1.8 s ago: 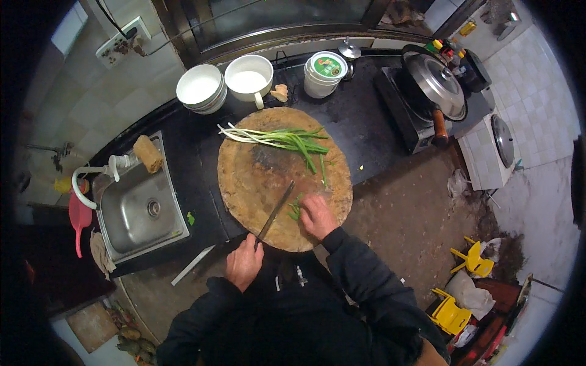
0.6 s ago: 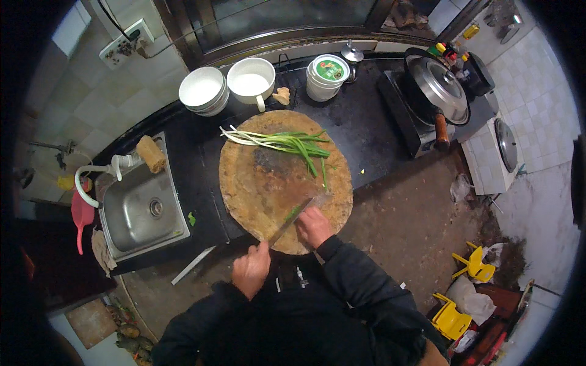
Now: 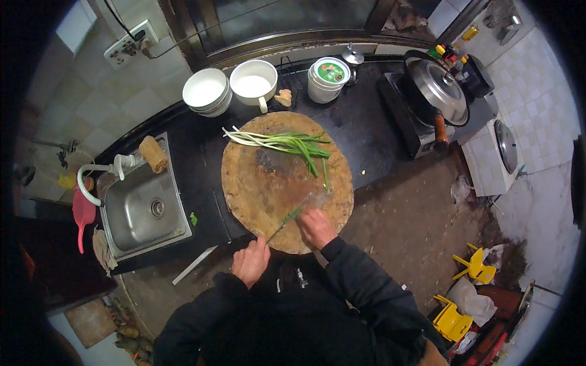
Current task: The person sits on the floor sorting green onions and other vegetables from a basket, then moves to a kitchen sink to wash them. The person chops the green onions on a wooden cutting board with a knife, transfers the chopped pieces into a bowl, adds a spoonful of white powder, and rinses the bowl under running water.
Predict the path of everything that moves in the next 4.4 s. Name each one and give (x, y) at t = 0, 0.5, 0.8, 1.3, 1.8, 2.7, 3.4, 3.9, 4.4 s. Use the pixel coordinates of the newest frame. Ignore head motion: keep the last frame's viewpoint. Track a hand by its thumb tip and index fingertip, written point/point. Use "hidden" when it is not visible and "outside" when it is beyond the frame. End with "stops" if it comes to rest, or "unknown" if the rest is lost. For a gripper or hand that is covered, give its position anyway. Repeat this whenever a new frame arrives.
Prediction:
cleaver with black handle: (288, 218) (291, 217) (294, 217) (289, 221) (296, 220) (296, 221) (297, 223) (298, 223) (300, 216)
left hand: (267, 247)/(261, 245) (267, 250)/(261, 247) (272, 248)/(265, 243) (268, 250)/(262, 247) (272, 251)/(265, 248) (273, 248)/(267, 245) (274, 255)/(267, 253) (275, 252)/(269, 249) (279, 244)/(273, 241)

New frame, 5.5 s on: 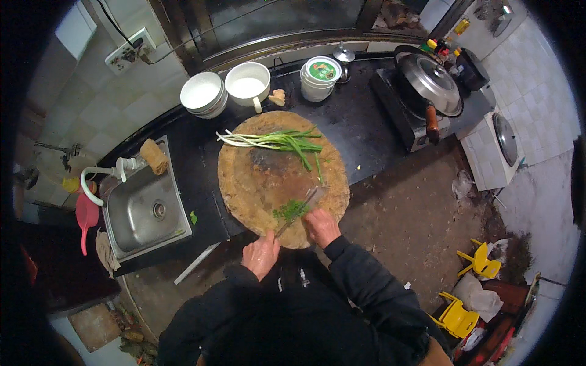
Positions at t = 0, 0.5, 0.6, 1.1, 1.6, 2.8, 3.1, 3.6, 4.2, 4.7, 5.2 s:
cleaver with black handle: (296, 213) (296, 222) (297, 221) (298, 221) (295, 227) (302, 233) (301, 234) (275, 210) (285, 216) (299, 222) (297, 224)
small bunch of green onion pieces: (289, 210) (291, 211) (289, 212) (291, 212) (290, 212) (302, 216) stops
left hand: (276, 243)/(271, 235) (272, 249)/(267, 246) (273, 250)/(267, 247) (273, 248)/(268, 244) (272, 253)/(266, 249) (274, 258)/(268, 255) (274, 257)/(268, 253) (253, 238)/(246, 235) (264, 246)/(257, 243) (273, 248)/(266, 245) (272, 248)/(266, 244)
right hand: (310, 227)/(307, 219) (311, 228)/(306, 219) (311, 229)/(307, 219) (312, 230)/(311, 225) (316, 231)/(312, 225) (320, 234)/(318, 228) (322, 236)/(320, 229) (324, 230)/(323, 220) (327, 194)/(323, 187) (324, 217)/(325, 213) (322, 220)/(325, 215)

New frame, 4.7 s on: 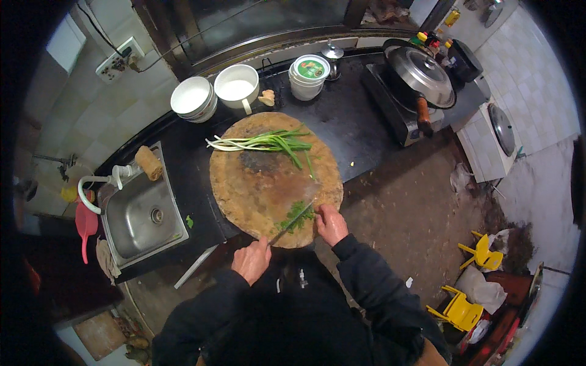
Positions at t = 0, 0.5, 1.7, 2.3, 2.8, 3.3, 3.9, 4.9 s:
cleaver with black handle: (293, 221) (291, 224) (276, 213) (274, 211) (270, 209) (245, 224) (244, 209) (263, 199)
small bunch of green onion pieces: (298, 216) (298, 216) (289, 228) (291, 218) stops
left hand: (268, 249)/(262, 246) (267, 248)/(261, 245) (268, 247)/(269, 244) (270, 244)/(268, 245) (267, 245)/(267, 241) (246, 250)/(246, 251) (245, 245)/(246, 244) (265, 235)/(264, 237)
right hand: (319, 216)/(320, 212) (317, 219)/(319, 214) (301, 222)/(291, 209) (303, 219)/(302, 211) (284, 220)/(286, 215) (200, 188)/(184, 184) (258, 213)/(258, 207) (281, 216)/(274, 206)

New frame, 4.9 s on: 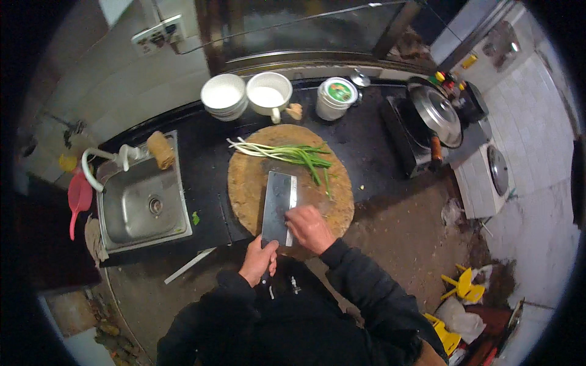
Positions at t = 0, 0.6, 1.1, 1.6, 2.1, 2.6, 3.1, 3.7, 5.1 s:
cleaver with black handle: (278, 208) (294, 238) (291, 254) (287, 223) (291, 233) (276, 210) (273, 196) stops
small white bowl: (223, 92) (223, 92) (223, 92) (223, 92) (223, 92) (223, 92) (223, 92) (223, 95) (198, 272)
left hand: (278, 243)/(275, 245) (265, 249)/(266, 245) (253, 269)/(256, 257) (267, 250)/(261, 245) (270, 258)/(265, 250) (256, 243)/(251, 230) (256, 227)/(251, 218) (212, 104)/(204, 110) (171, 271)/(169, 261)
right hand: (296, 227)/(291, 216) (321, 242)/(309, 233) (337, 208)/(330, 202) (313, 239)/(314, 233) (328, 233)/(328, 232) (363, 228)/(363, 223) (359, 213)/(361, 216) (340, 233)/(341, 224) (326, 224)/(317, 210)

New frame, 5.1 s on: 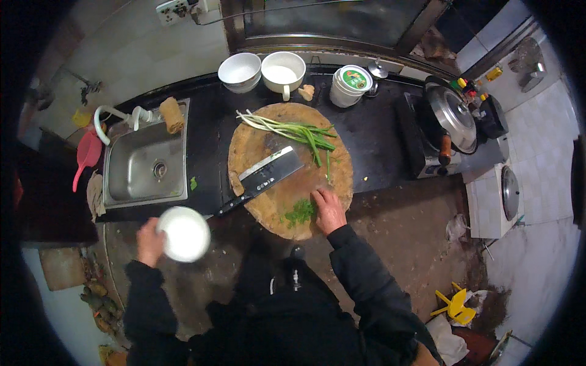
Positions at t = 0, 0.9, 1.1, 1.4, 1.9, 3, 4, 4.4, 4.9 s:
small bunch of green onion pieces: (299, 212) (296, 216) (293, 220) (294, 251) (290, 252) (278, 257) (278, 253) stops
small white bowl: (183, 234) (296, 253) (295, 252) (291, 251) (292, 251) (277, 253) stops
left hand: (159, 231)/(159, 220) (280, 255)/(277, 247) (279, 255)/(276, 247) (279, 254)/(275, 247) (275, 256)/(273, 248) (270, 256)/(265, 247) stops
right hand: (321, 210)/(315, 193) (311, 226)/(304, 215) (305, 209)/(297, 197) (308, 251)/(298, 238) (296, 199)/(290, 185) (284, 252)/(271, 242) (303, 234)/(293, 219) (299, 238)/(287, 229) (291, 245)/(281, 236)

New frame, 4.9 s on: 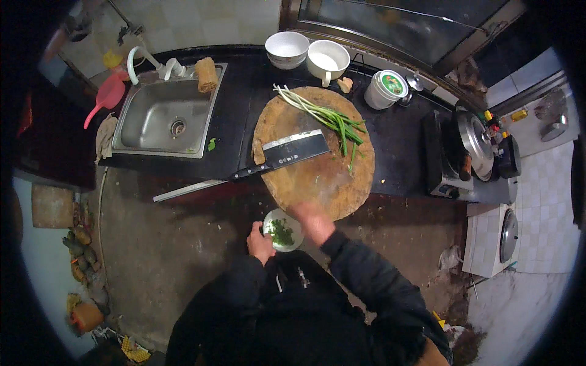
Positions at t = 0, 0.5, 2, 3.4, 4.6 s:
small bunch of green onion pieces: (281, 232) (276, 233) (351, 167) stops
small white bowl: (283, 231) (281, 233) (357, 162) stops
white lid with green label: (392, 84) (392, 84) (402, 80) (339, 113) (339, 113)
left hand: (267, 235)/(264, 225) (264, 239)/(262, 229) (315, 173)/(308, 172) (318, 177)/(315, 180) (318, 176)/(316, 179)
right hand: (298, 229)/(290, 217) (295, 244)/(285, 235) (395, 97)/(396, 101) (384, 97)/(385, 98) (400, 100)/(394, 104)

